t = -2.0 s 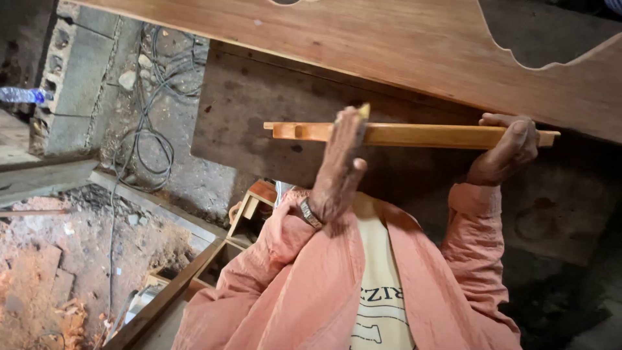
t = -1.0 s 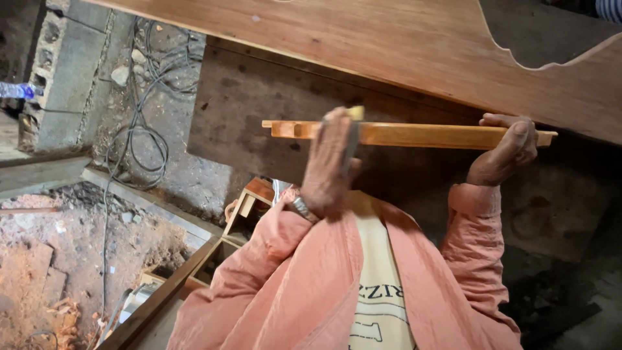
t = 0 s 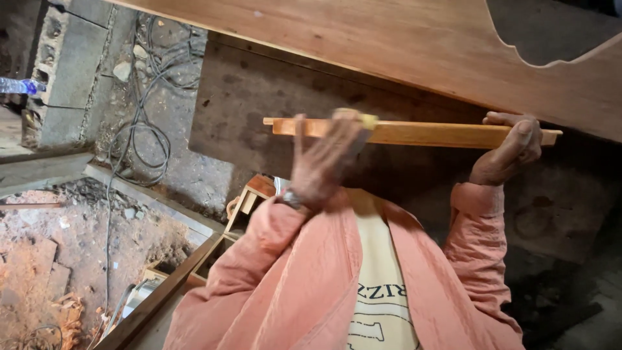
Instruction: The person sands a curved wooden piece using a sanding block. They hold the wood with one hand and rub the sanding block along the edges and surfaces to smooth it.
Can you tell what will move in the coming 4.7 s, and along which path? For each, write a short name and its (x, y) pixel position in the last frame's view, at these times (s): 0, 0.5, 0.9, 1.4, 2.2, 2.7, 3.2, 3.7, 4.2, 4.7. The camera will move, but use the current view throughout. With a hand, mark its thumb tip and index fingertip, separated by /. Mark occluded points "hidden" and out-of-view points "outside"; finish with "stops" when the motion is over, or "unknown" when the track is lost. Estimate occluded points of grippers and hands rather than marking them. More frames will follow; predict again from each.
folded grey and yellow sandpaper: (361, 131) (321, 131) (329, 105) (333, 105) (327, 128) (330, 119) (330, 107) (327, 93) (299, 87) (300, 106)
left hand: (353, 151)/(361, 128) (318, 151)/(321, 126) (322, 137)/(324, 99) (333, 131)/(330, 99) (324, 154)/(324, 125) (330, 145)/(328, 113) (330, 131)/(327, 100) (325, 120)/(318, 91) (301, 110)/(301, 81) (294, 131)/(303, 105)

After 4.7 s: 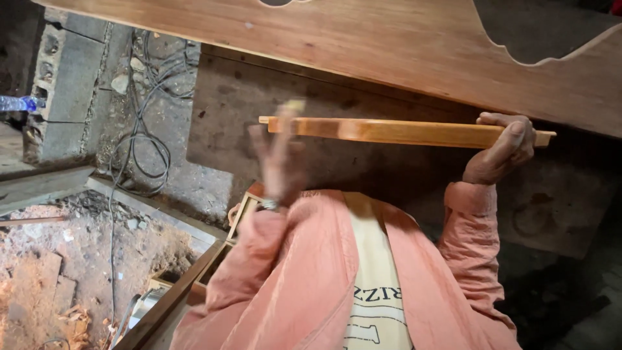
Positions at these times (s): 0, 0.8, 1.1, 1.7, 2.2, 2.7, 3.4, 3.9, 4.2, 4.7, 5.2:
folded grey and yellow sandpaper: (293, 114) (367, 125) (322, 149) (293, 122) (293, 120) (286, 119) (285, 104) (292, 106) (283, 124) (287, 120) (284, 117)
left hand: (288, 139)/(296, 112) (361, 151)/(359, 115) (308, 175)/(316, 143) (296, 146)/(287, 119) (290, 155)/(289, 117) (283, 141)/(280, 115) (286, 124)/(279, 101) (289, 132)/(286, 105) (283, 144)/(276, 127) (283, 141)/(281, 115) (283, 138)/(281, 114)

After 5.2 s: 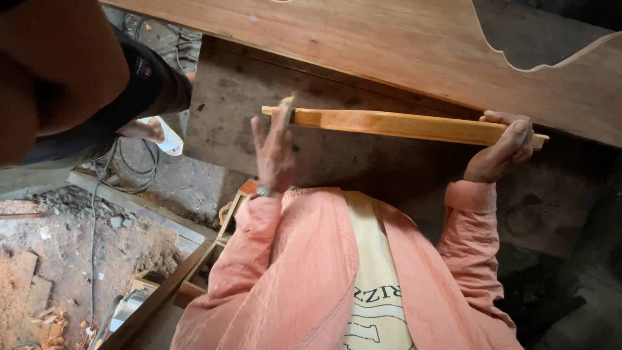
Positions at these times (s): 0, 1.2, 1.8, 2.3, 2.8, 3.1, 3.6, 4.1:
folded grey and yellow sandpaper: (289, 112) (299, 101) (293, 120) (293, 121) (286, 121) (297, 126) (299, 103) (300, 119)
left hand: (287, 133)/(286, 108) (297, 131)/(296, 105) (294, 145)/(290, 120) (294, 144)/(288, 119) (277, 143)/(278, 121) (303, 148)/(293, 124) (302, 126)/(292, 101) (305, 143)/(294, 116)

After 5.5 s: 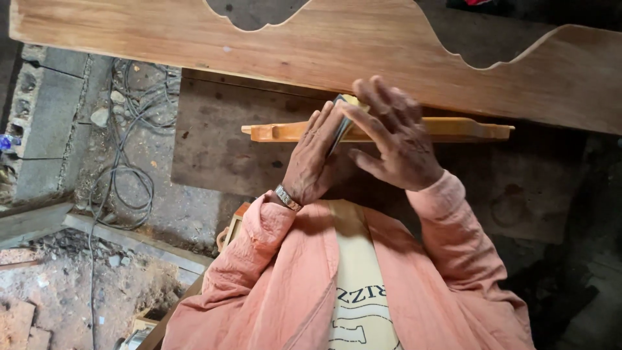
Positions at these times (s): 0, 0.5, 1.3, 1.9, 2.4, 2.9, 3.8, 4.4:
curved varnished wooden piece: (381, 130) (381, 130) (398, 130) (369, 130) (363, 132) (364, 132) (361, 148) (376, 167)
folded grey and yellow sandpaper: (343, 117) (336, 129) (330, 138) (389, 141) (387, 140) (352, 139) (394, 153) (511, 159)
left hand: (347, 155)/(342, 113) (343, 155)/(310, 98) (317, 142)/(309, 118) (318, 147)/(301, 120) (305, 149)/(284, 116) (281, 147)/(268, 122) (269, 152)/(249, 126) (271, 174)/(259, 156)
right hand: (347, 148)/(341, 108) (342, 140)/(335, 132) (330, 148)/(312, 121) (373, 142)/(371, 128) (374, 145)/(359, 130) (343, 139)/(335, 123) (387, 148)/(385, 134) (503, 178)/(495, 169)

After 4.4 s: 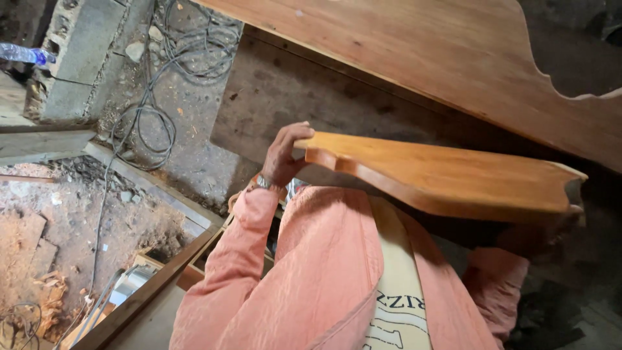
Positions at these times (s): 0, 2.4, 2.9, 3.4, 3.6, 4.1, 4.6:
curved varnished wooden piece: (442, 178) (455, 209) (443, 214) (419, 194) (422, 194) (448, 113) (459, 111)
folded grey and yellow sandpaper: (573, 197) hidden (559, 161) (466, 139) (468, 136) (541, 112) (492, 135)
left hand: (319, 155)/(312, 134) (330, 181)/(327, 157) (333, 194)/(344, 169) (350, 190)/(334, 144) (390, 246)/(398, 231) (403, 156)/(393, 139) (393, 71)/(330, 49)

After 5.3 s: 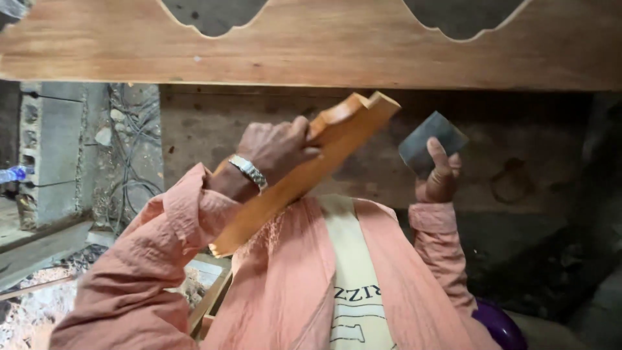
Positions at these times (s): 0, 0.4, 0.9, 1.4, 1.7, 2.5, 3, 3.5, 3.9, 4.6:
curved varnished wooden piece: (306, 167) (296, 176) (273, 188) (245, 182) (244, 189) (263, 183) (271, 174) (273, 172) (276, 168) (278, 166)
folded grey and yellow sandpaper: (431, 143) (382, 101) (363, 104) (346, 89) (304, 98) (304, 136) (309, 128) (308, 127) (310, 133) (318, 127)
left hand: (320, 155)/(299, 136) (322, 140)/(295, 130) (282, 170)/(272, 139) (213, 194)/(190, 193) (222, 216)/(195, 211) (251, 233)/(228, 226) (259, 217)/(236, 207) (260, 213)/(240, 202) (268, 207)/(245, 197) (274, 207)/(251, 194)
right hand: (434, 141)/(438, 137) (380, 103)/(385, 100) (361, 100)/(367, 94) (341, 89)/(344, 82) (306, 107)/(297, 92) (313, 139)/(298, 123) (319, 130)/(301, 116) (321, 130)/(303, 113) (325, 140)/(305, 120) (325, 132)/(309, 117)

